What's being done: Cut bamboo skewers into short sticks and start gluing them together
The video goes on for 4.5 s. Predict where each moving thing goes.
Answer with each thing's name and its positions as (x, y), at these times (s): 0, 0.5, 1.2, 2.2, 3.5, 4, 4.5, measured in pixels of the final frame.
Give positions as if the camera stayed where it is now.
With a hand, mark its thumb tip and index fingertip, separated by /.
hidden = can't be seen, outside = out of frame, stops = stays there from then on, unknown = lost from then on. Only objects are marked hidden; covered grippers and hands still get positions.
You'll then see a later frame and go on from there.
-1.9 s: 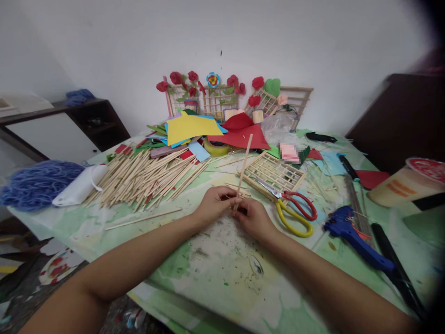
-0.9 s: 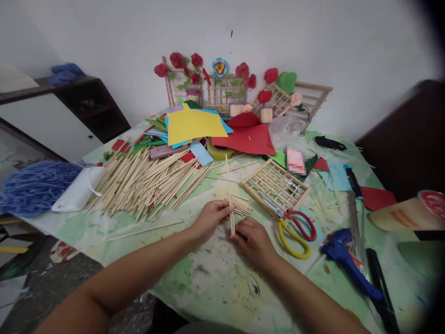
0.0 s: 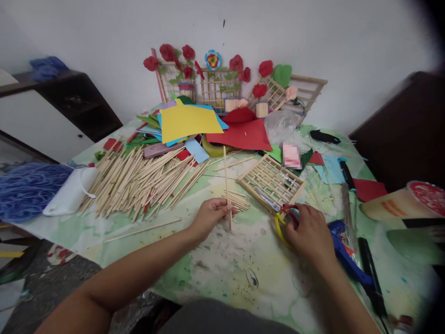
scissors with red and yellow handles: (282, 214) (279, 215) (267, 236) (262, 241) (267, 234) (267, 234) (266, 238)
long bamboo skewer: (227, 184) (233, 185) (235, 197) (233, 206) (235, 190) (236, 183) (237, 188)
short bamboo stick: (230, 217) (231, 214) (228, 229) (222, 219) (232, 212) (231, 211) (232, 220)
left hand: (234, 206)/(235, 208) (239, 211)/(238, 210) (238, 217)/(239, 213) (235, 211)/(233, 211) (237, 216)/(238, 220) (236, 215)/(238, 219) (239, 221)/(237, 221)
right hand: (293, 219)/(293, 206) (288, 229)/(289, 206) (262, 242)/(263, 222) (255, 247)/(255, 224) (264, 238)/(262, 220) (264, 238)/(262, 219) (260, 244)/(259, 223)

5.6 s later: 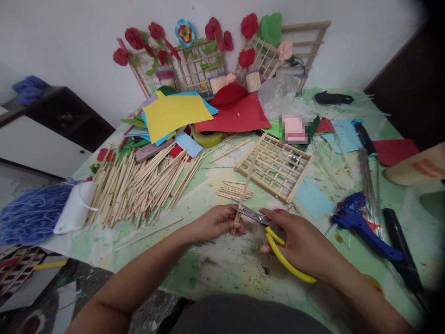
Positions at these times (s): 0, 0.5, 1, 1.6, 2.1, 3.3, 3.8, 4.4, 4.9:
scissors with red and yellow handles: (273, 231) (271, 231) (269, 232) (267, 230) (262, 226) (268, 222) (262, 222) stops
long bamboo skewer: (245, 190) (252, 186) (250, 187) (246, 195) (245, 188) (238, 184) (245, 189) (253, 187) (256, 186)
short bamboo stick: (235, 224) (237, 223) (235, 223) (232, 220) (226, 218) (246, 200) stops
left hand: (243, 224)/(246, 234) (243, 227)/(245, 236) (243, 227)/(243, 238) (241, 214)/(239, 210) (241, 211)/(236, 209) (229, 199)/(227, 200) (232, 207)/(233, 203) (233, 210)/(234, 204) (236, 211)/(233, 204)
right hand: (262, 245)/(258, 212) (260, 251)/(257, 212) (260, 242)/(256, 222) (261, 235)/(257, 218) (258, 233)/(255, 209) (261, 235)/(259, 205) (255, 231)/(253, 203) stops

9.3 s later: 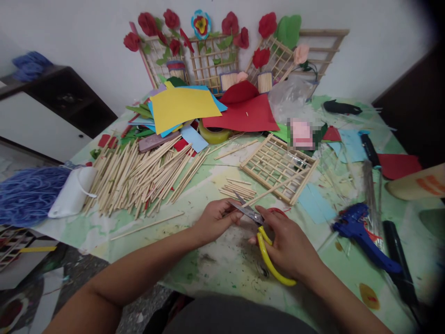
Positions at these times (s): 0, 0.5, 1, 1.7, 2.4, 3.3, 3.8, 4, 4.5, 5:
scissors with red and yellow handles: (264, 226) (264, 225) (264, 226) (262, 227) (264, 226) (263, 227) (274, 217) (277, 209) (286, 216) (286, 216)
long bamboo skewer: (261, 196) (262, 196) (262, 196) (261, 194) (260, 194) (260, 193) (234, 169) (233, 168) (243, 191) (235, 188)
left hand: (242, 214)/(242, 210) (240, 213)/(242, 217) (240, 211)/(241, 221) (241, 212)/(240, 220) (244, 211)/(240, 219) (242, 209)/(239, 223) (227, 185)/(231, 186) (228, 185)/(229, 189) (231, 195)/(237, 193) (225, 194)/(227, 195)
right hand: (256, 236)/(255, 207) (255, 237)/(256, 205) (256, 236)/(255, 204) (256, 236)/(256, 204) (254, 237)/(255, 203) (256, 235)/(256, 205) (267, 225)/(269, 196) (273, 216)/(278, 190) (250, 203)/(249, 184) (241, 194)/(239, 195)

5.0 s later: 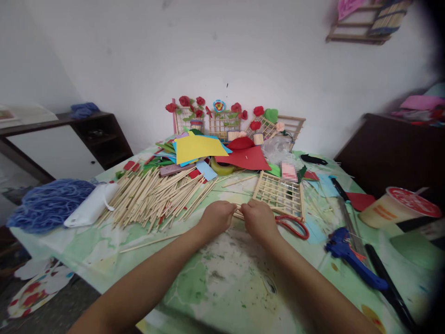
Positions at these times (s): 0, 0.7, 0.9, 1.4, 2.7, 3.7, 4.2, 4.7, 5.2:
long bamboo skewer: (242, 207) (251, 199) (252, 201) (249, 207) hidden hidden hidden hidden hidden
short bamboo stick: hidden (233, 203) (233, 205) (237, 217) hidden (239, 214) (240, 217) (243, 221) (242, 221)
left hand: (235, 210)/(235, 214) (240, 201)/(241, 200) (243, 204)/(243, 203) (245, 208)/(243, 206) (236, 209)/(240, 192) (247, 213)/(245, 209) (243, 209)/(242, 206) (247, 212)/(244, 210) (249, 215)/(248, 212)
right hand: (247, 212)/(245, 214) (253, 209)/(246, 203) (255, 211)/(246, 200) (251, 212)/(243, 205) (247, 220)/(239, 206) (283, 244)/(274, 222) (281, 243)/(275, 237) (288, 246)/(279, 226) (282, 238)/(280, 217)

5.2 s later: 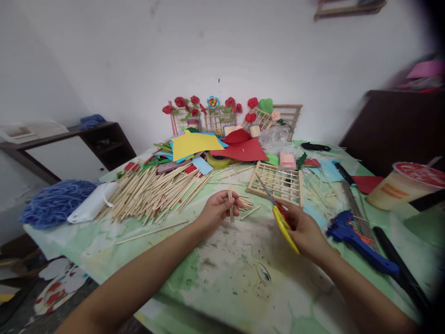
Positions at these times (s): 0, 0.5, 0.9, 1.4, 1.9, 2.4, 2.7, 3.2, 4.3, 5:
scissors with red and yellow handles: (278, 210) (267, 228) (265, 232) (264, 232) (267, 230) stops
short bamboo stick: (231, 206) (234, 204) (236, 206) (238, 206) (240, 205) (242, 203) (242, 203) (240, 209) (243, 215) (242, 215)
left hand: (237, 199)/(238, 198) (241, 205)/(242, 213) (238, 211)/(241, 217) (239, 213)/(241, 207) (242, 210)/(239, 207) (240, 209)/(241, 206) (238, 209)/(242, 205) (237, 214)/(246, 211) (241, 212)/(250, 216) (242, 213)/(246, 216)
right hand: (274, 222)/(274, 202) (264, 238)/(265, 221) (257, 241)/(261, 219) (257, 242)/(259, 216) (259, 240)/(257, 226) (258, 235)/(258, 233) (255, 241)/(254, 223) (255, 250)/(261, 212) (257, 247)/(261, 209) (258, 238)/(258, 215)

